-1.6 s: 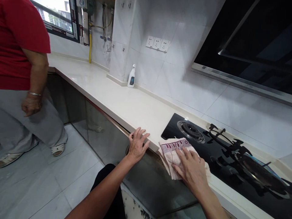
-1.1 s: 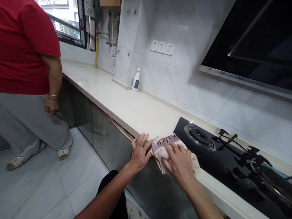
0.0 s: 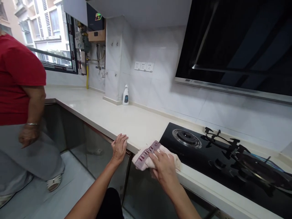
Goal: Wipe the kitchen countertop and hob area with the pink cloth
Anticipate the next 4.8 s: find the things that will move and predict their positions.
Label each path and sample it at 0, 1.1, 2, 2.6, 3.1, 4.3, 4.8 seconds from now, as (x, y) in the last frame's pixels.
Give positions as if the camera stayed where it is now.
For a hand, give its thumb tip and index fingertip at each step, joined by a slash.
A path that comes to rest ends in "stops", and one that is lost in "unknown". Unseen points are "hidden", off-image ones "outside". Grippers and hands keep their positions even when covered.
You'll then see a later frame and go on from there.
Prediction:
pink cloth with purple band: (154, 157) (228, 198) (181, 170) (181, 169) (205, 184) (171, 146) (159, 139)
left hand: (125, 142)/(129, 139) (139, 142)/(140, 142) (178, 160)/(179, 155) (177, 170)/(178, 158) (216, 188)/(212, 170) (177, 140)/(172, 136) (169, 137)/(163, 128)
right hand: (155, 168)/(150, 155) (229, 201)/(220, 187) (215, 179)/(213, 174) (223, 195)/(222, 186) (229, 199)/(225, 190) (223, 201)/(224, 190) (223, 201)/(224, 190)

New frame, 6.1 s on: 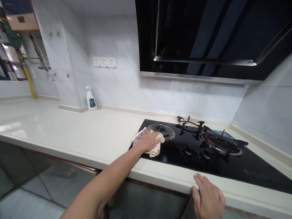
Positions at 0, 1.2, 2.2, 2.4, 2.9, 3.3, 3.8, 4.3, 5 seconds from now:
pink cloth with purple band: (149, 142) (156, 149) (164, 151) (165, 160) (173, 158) (164, 152) (123, 139) (122, 157) (167, 165)
left hand: (159, 139)/(159, 134) (168, 149)/(169, 141) (178, 153)/(176, 143) (179, 163)/(178, 150) (190, 161)/(186, 149) (178, 154)/(175, 144) (135, 135)/(132, 131) (135, 152)/(132, 141) (187, 171)/(180, 150)
right hand: (194, 188)/(194, 176) (194, 188)/(195, 177) (185, 153)/(187, 157) (181, 149)/(184, 155) (187, 149)/(189, 155) (186, 152)/(188, 157) (183, 155)/(187, 161) (180, 157)/(185, 162) (184, 155)/(188, 161)

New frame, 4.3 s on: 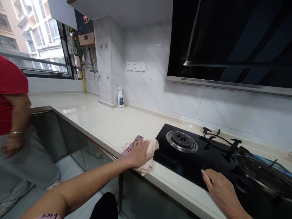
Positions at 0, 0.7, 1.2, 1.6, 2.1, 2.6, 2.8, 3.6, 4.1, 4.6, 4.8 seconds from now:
pink cloth with purple band: (141, 155) (185, 178) (188, 177) (185, 174) (166, 165) (214, 196) (232, 208) (168, 179) (218, 212) (225, 214) (201, 201)
left hand: (153, 154)/(151, 142) (208, 193)/(202, 166) (184, 152)/(185, 148) (174, 149)/(175, 148) (167, 140)/(168, 143) (170, 144)/(170, 145) (170, 146)/(170, 145) stops
right hand: (202, 173)/(207, 182) (207, 173)/(211, 182) (201, 173)/(200, 166) (190, 175)/(188, 161) (161, 158)/(165, 152) (217, 199)/(221, 192) (236, 211)/(244, 205) (166, 192)/(171, 186) outside outside (198, 206)/(209, 209)

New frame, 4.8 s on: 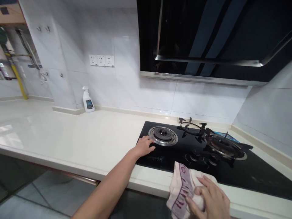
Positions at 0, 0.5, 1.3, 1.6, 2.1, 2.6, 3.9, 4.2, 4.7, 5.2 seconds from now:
right hand: (188, 197)/(197, 195) (182, 194)/(190, 194) (182, 195)/(190, 194) (182, 196)/(189, 194) stops

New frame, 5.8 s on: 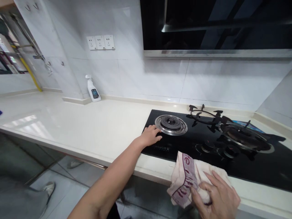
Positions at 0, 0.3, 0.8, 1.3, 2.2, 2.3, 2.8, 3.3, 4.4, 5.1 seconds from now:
pink cloth with purple band: (195, 179) (196, 180) (196, 180) (168, 173) (170, 163) (166, 162) (181, 150) (176, 163) (179, 164) (163, 141)
left hand: (161, 137)/(161, 133) (161, 137)/(161, 133) (161, 137)/(161, 133) (161, 137)/(161, 132) (161, 136)/(161, 132) (161, 136)/(161, 133) (162, 136)/(161, 133) (161, 135)/(161, 133) (180, 145)/(184, 142) (171, 131)/(168, 127)
right hand: (192, 188)/(200, 187) (193, 188)/(200, 187) (192, 185)/(199, 185) (165, 160)/(166, 162) (166, 157)/(167, 150) (163, 160)/(164, 153) (177, 141)/(179, 137) (185, 160)/(181, 151) (196, 159)/(194, 151) (197, 161)/(194, 153)

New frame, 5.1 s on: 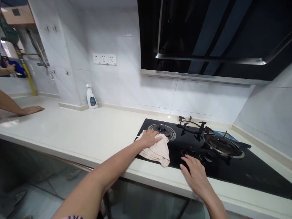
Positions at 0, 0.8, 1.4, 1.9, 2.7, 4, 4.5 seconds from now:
pink cloth with purple band: (154, 147) (140, 146) (168, 174) (148, 168) (103, 154) (175, 184) (127, 172)
left hand: (162, 138)/(159, 135) (146, 139)/(140, 132) (189, 178)/(177, 153) (159, 165)/(154, 148) (110, 146)/(104, 142) (184, 200)/(179, 174) (128, 179)/(125, 160)
right hand: (182, 165)/(181, 159) (181, 165)/(181, 158) (187, 163)/(184, 159) (184, 163)/(182, 159) (180, 166)/(181, 159) (190, 163)/(183, 160) (183, 165)/(180, 161)

